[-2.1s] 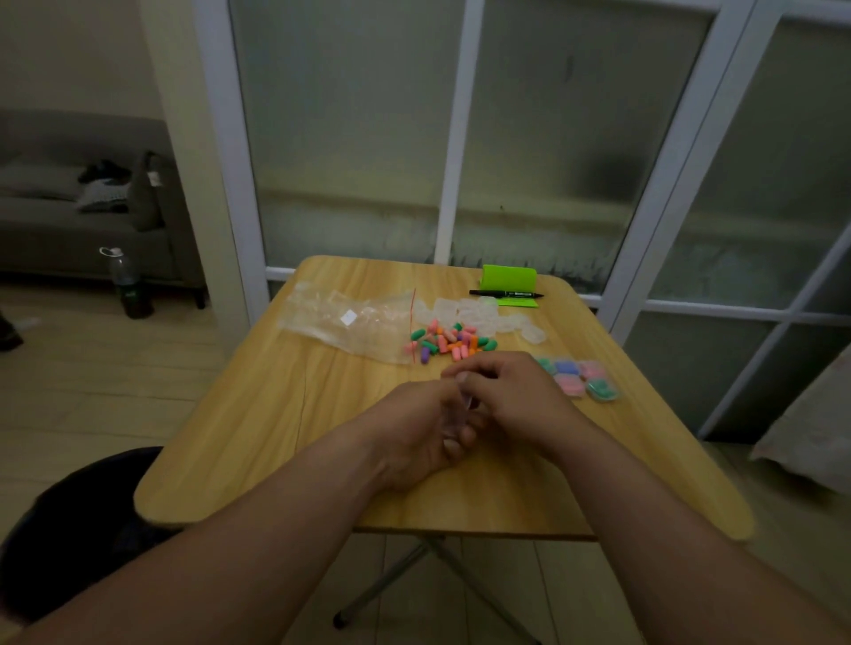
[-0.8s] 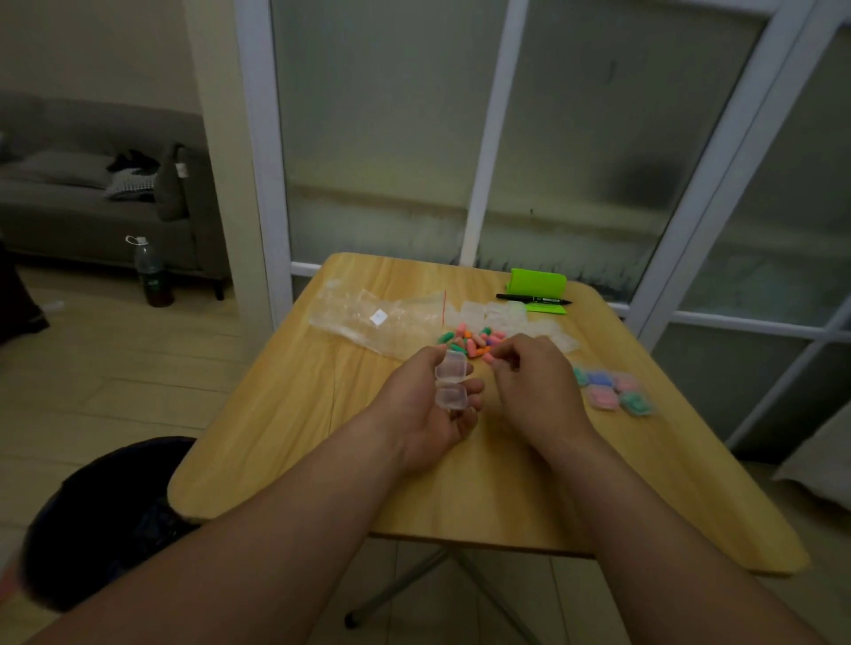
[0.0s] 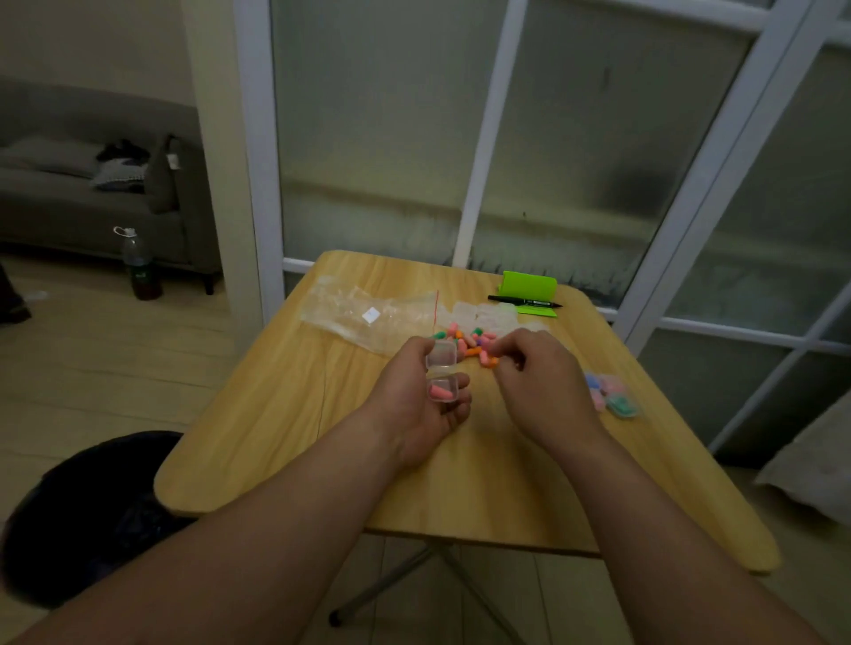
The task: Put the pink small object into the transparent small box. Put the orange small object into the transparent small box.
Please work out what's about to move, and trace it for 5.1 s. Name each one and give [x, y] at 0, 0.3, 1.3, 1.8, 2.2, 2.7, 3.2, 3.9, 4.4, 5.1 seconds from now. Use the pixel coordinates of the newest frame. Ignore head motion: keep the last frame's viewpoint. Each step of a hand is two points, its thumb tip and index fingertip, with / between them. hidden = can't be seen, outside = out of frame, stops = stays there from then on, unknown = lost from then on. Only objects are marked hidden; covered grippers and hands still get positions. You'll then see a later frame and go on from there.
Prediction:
small transparent box: [443, 374] [440, 372] [443, 372] [451, 376] [450, 376] [454, 383] [467, 393] [522, 388] [559, 398] [566, 397]
pink earplug: [441, 392] [438, 392] [441, 391] [447, 397] [447, 396] [449, 403] [460, 398] hidden hidden hidden
pink earplug: [484, 358] [484, 358] [482, 350] [448, 383] [450, 385] [453, 394] [464, 390] hidden hidden hidden
left hand: [442, 348]/[464, 355] [436, 345]/[462, 354] [444, 347]/[467, 355] [458, 353]/[481, 351] [455, 352]/[481, 359] [458, 346]/[479, 366] [473, 366]/[498, 366] [519, 391]/[538, 393] [504, 372]/[510, 370] [492, 328]/[498, 333]
right hand: [504, 357]/[490, 350] [496, 358]/[491, 341] [491, 351]/[490, 347] [458, 383]/[453, 380] [475, 360]/[473, 370] [478, 352]/[458, 343] [454, 402]/[466, 383] [514, 396]/[519, 383] [557, 390]/[568, 388] [553, 342]/[561, 338]

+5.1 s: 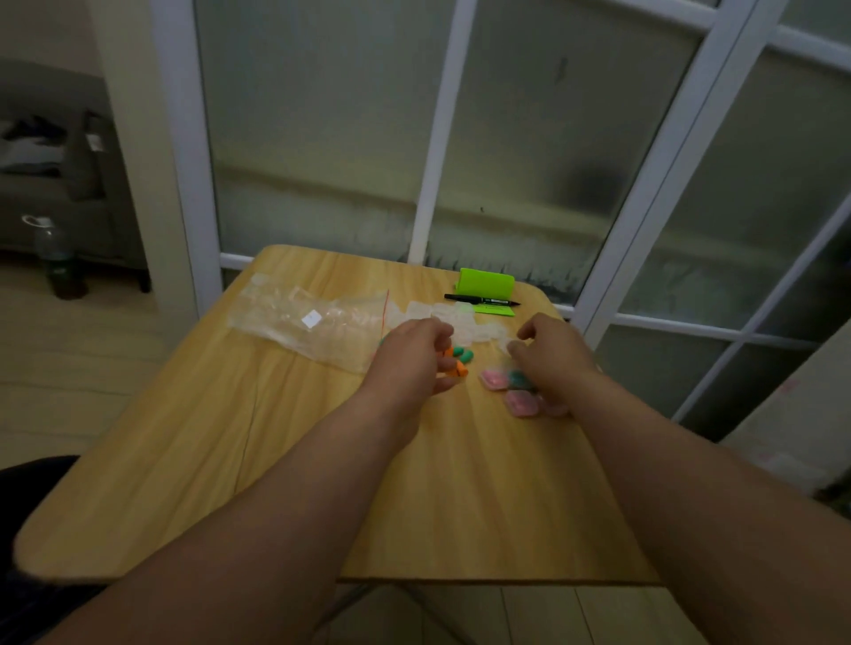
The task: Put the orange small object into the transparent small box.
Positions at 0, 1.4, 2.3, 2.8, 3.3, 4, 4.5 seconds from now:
small transparent box: [507, 347] [415, 420] [427, 423] [427, 417] [400, 408] [400, 397] [402, 391]
orange earplug: [460, 368] [460, 368] [460, 368] [460, 368] [460, 368] [460, 368] [410, 377]
left hand: [445, 332]/[453, 337] [422, 427]/[428, 403] [417, 427]/[427, 406] [443, 468]/[464, 427] [397, 359]/[434, 396] [396, 350]/[431, 385] [401, 349]/[439, 368]
right hand: [511, 344]/[519, 339] [404, 421]/[410, 419] [436, 407]/[431, 407] [443, 395]/[431, 392] [466, 352]/[452, 361] [468, 363]/[477, 372] [419, 382]/[417, 378]

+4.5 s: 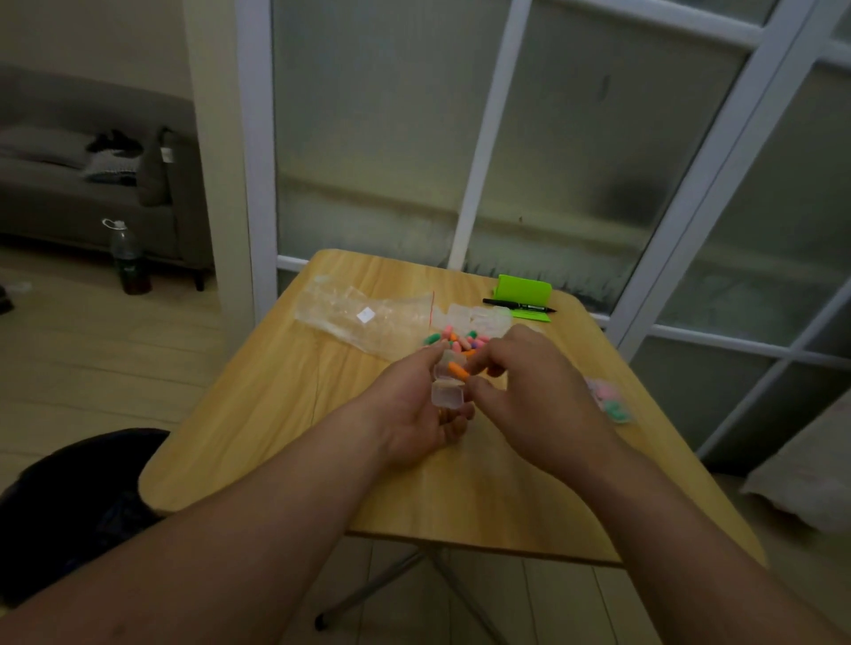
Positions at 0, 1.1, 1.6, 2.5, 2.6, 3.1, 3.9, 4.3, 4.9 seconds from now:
small transparent box: [448, 383] [440, 376] [435, 378] [449, 383] [448, 383] [452, 380] [434, 394] [471, 401] [537, 399]
orange earplug: [457, 370] hidden [433, 393] [449, 396] [448, 395] [451, 398] [429, 401] [471, 407] [538, 402]
orange earplug: [491, 366] [491, 366] [486, 359] [449, 379] [449, 382] [455, 389] [467, 398] [474, 402] [540, 397]
left hand: [449, 345]/[482, 364] [454, 389]/[468, 371] [444, 393]/[464, 372] [460, 358]/[483, 356] [459, 357]/[484, 356] [453, 347]/[484, 360] [440, 346]/[481, 358] [475, 357]/[499, 367] [478, 356]/[488, 382]
right hand: [466, 374]/[464, 370] [501, 356]/[501, 352] [493, 359]/[490, 351] [456, 385]/[448, 370] [452, 385]/[445, 371] [480, 350]/[462, 338] [437, 406]/[434, 395] [461, 415]/[452, 371] [525, 394]/[520, 373]

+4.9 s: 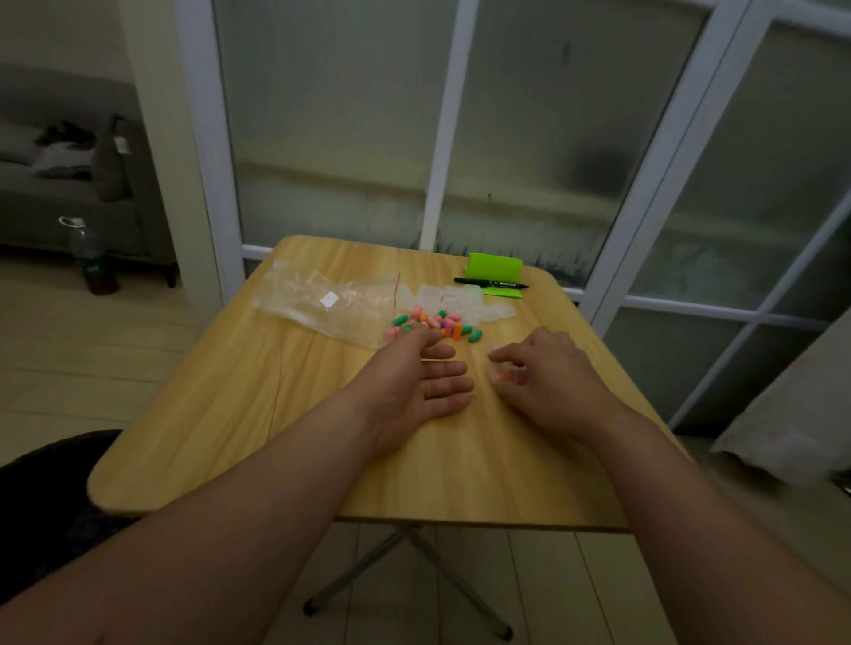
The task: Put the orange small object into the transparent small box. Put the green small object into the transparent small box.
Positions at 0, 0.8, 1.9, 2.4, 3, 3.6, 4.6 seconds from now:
small transparent box: [503, 311] [503, 311] [508, 313] [461, 346] [428, 363] [423, 385] [412, 397]
left hand: [442, 334]/[455, 360] [437, 319]/[462, 335] [446, 300]/[467, 317] [437, 336]/[446, 348] [438, 369]/[437, 351] [425, 402]/[432, 372] [431, 364]/[447, 388]
right hand: [493, 370]/[489, 349] [542, 317]/[533, 317] [520, 325]/[508, 313] [452, 357]/[452, 331] [432, 354]/[431, 352] [418, 373]/[428, 376] [420, 352]/[407, 346]

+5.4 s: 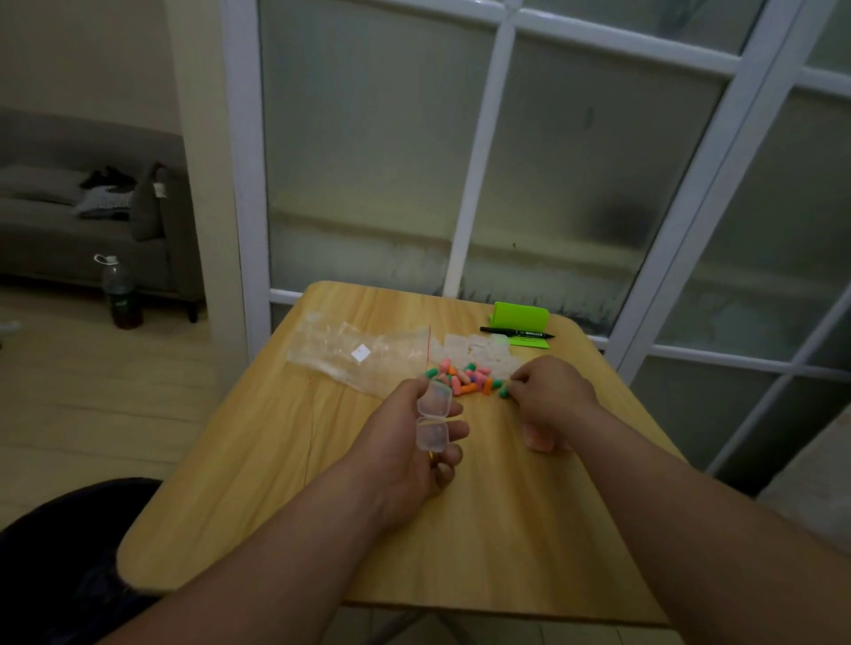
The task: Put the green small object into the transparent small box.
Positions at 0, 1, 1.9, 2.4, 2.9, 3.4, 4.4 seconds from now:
small transparent box: [433, 418] [465, 426] [467, 412] [454, 410] [446, 418] [449, 430] [457, 443]
green earplug: [504, 392] [468, 426] [459, 435] [453, 432] [446, 441] [444, 452] [454, 448]
green earplug: [497, 384] [497, 384] [497, 384] [495, 381] [481, 397] [457, 425] [455, 438]
left hand: [433, 383]/[463, 411] [458, 388]/[492, 397] [457, 380]/[484, 399] [451, 376]/[476, 397] [447, 380]/[471, 400] [447, 397]/[475, 402] [446, 387]/[473, 405]
right hand: [509, 383]/[511, 388] [476, 429]/[477, 422] [514, 381]/[497, 368] [496, 378]/[488, 375] [510, 354]/[501, 343] [468, 427]/[470, 423] [453, 453]/[456, 428]

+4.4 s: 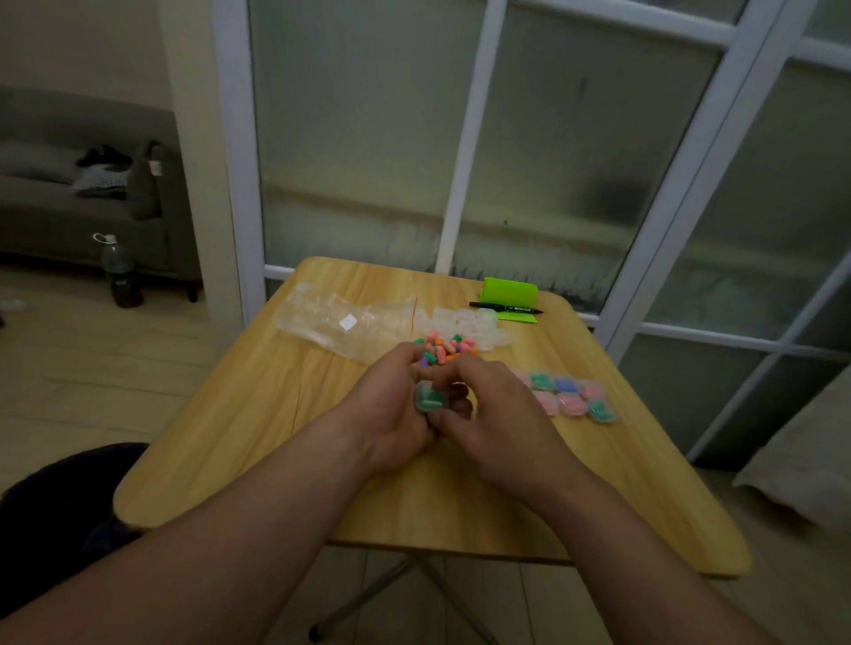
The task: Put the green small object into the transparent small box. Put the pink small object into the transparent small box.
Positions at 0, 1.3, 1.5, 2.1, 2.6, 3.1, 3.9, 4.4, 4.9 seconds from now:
small transparent box: [429, 396] [634, 436] [628, 433] hidden hidden hidden [620, 436] stops
small transparent box: [497, 338] [497, 338] [497, 338] [497, 338] [501, 337] [509, 334] [450, 376] [454, 392] [452, 398]
green earplug: [429, 404] [633, 439] [628, 436] hidden hidden hidden [621, 440] stops
green earplug: [431, 395] [631, 433] [624, 428] hidden hidden hidden [618, 433] stops
left hand: [427, 352]/[456, 370] [499, 378]/[505, 382] [499, 381]/[505, 382] [463, 360]/[470, 362] [435, 345]/[442, 350] [432, 344]/[443, 349] [461, 376]/[463, 368] [465, 395]/[462, 376] [455, 406]/[461, 386]
right hand: [431, 413]/[434, 389] [620, 439]/[640, 437] [611, 435]/[633, 435] [556, 375]/[560, 358] [506, 347]/[497, 323] [502, 341]/[512, 325] [466, 381]/[458, 353] [456, 381]/[458, 385] [449, 390]/[454, 393]

